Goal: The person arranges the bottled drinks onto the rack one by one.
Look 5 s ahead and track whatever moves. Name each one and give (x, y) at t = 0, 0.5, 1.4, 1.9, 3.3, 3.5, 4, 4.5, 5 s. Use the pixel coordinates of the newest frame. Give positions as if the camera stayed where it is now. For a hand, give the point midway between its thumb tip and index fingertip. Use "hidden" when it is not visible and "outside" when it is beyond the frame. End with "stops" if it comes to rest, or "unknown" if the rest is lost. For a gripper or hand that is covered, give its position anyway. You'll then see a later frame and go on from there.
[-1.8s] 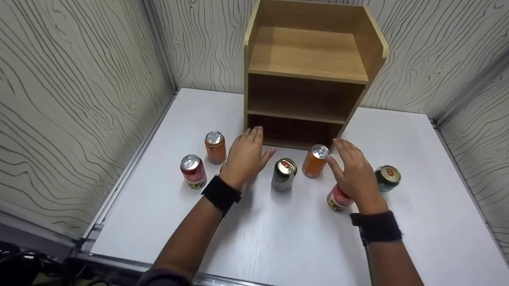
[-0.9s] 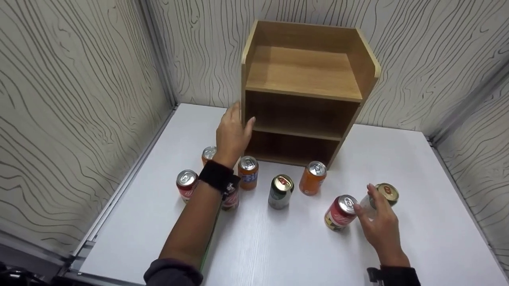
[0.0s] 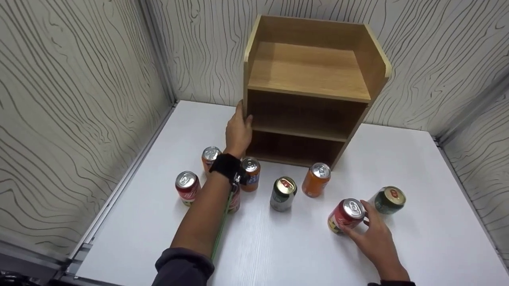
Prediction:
red Coca-Cola can: (346, 216) (346, 215) (343, 194) (332, 159) (270, 112) (268, 110) (264, 109) stops
right hand: (357, 220) (355, 217) (351, 198) (342, 160) (278, 114) (275, 112) (270, 111) stops

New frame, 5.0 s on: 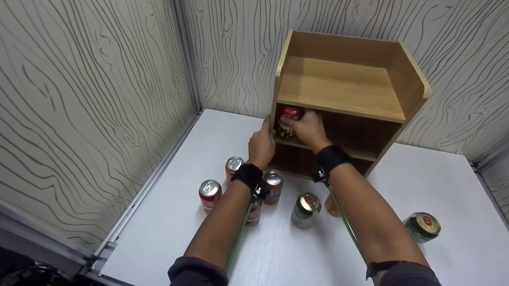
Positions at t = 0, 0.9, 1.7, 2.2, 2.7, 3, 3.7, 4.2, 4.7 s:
orange Fanta can: (332, 206) (332, 206) (332, 206) (332, 206) (332, 206) (332, 206) (332, 206) (332, 206) (343, 200)
right hand: (293, 125) (298, 126) (311, 128) (322, 138) (342, 157) (355, 169) (361, 190) (357, 199) (354, 201)

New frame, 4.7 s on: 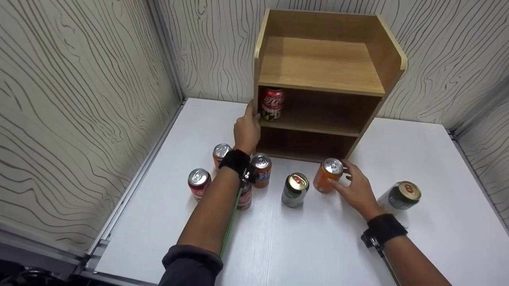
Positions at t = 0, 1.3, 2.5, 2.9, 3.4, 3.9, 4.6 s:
orange Fanta can: (328, 175) (328, 174) (322, 166) (313, 158) (310, 156) (308, 153) (300, 146)
right hand: (341, 177) (333, 178) (325, 169) (318, 161) (315, 159) (310, 155) (303, 151)

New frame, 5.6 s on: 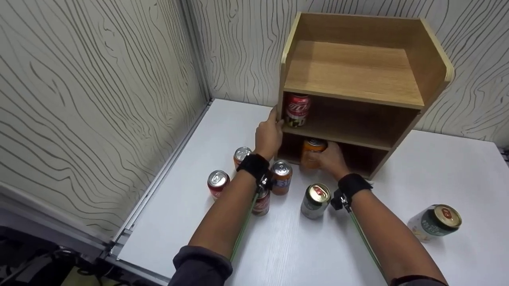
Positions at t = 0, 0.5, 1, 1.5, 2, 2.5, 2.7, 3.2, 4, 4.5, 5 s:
orange Fanta can: (312, 154) (302, 151) (297, 150) (293, 149) stops
right hand: (317, 156) (307, 148) (302, 148) (297, 145) (296, 144) (295, 144) (295, 143) (296, 146) (300, 148) (309, 151) (321, 158)

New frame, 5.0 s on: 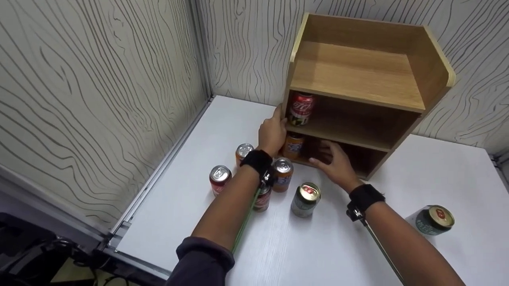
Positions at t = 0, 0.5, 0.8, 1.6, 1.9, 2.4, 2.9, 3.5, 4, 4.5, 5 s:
right hand: (321, 157) (335, 164) (338, 169) (333, 192) (327, 197) (315, 201) (312, 198) stops

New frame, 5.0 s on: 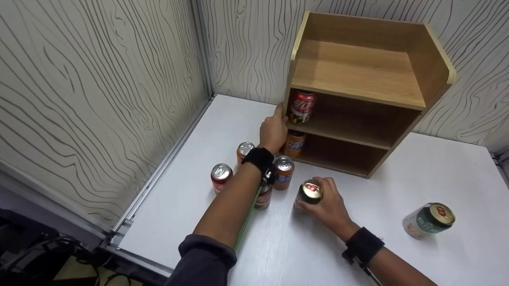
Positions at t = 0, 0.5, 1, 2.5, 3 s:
green and white can with gold top: (309, 196) (304, 200) (299, 194) (319, 149) (321, 132)
right hand: (311, 197) (305, 203) (301, 198) (324, 147) (327, 128)

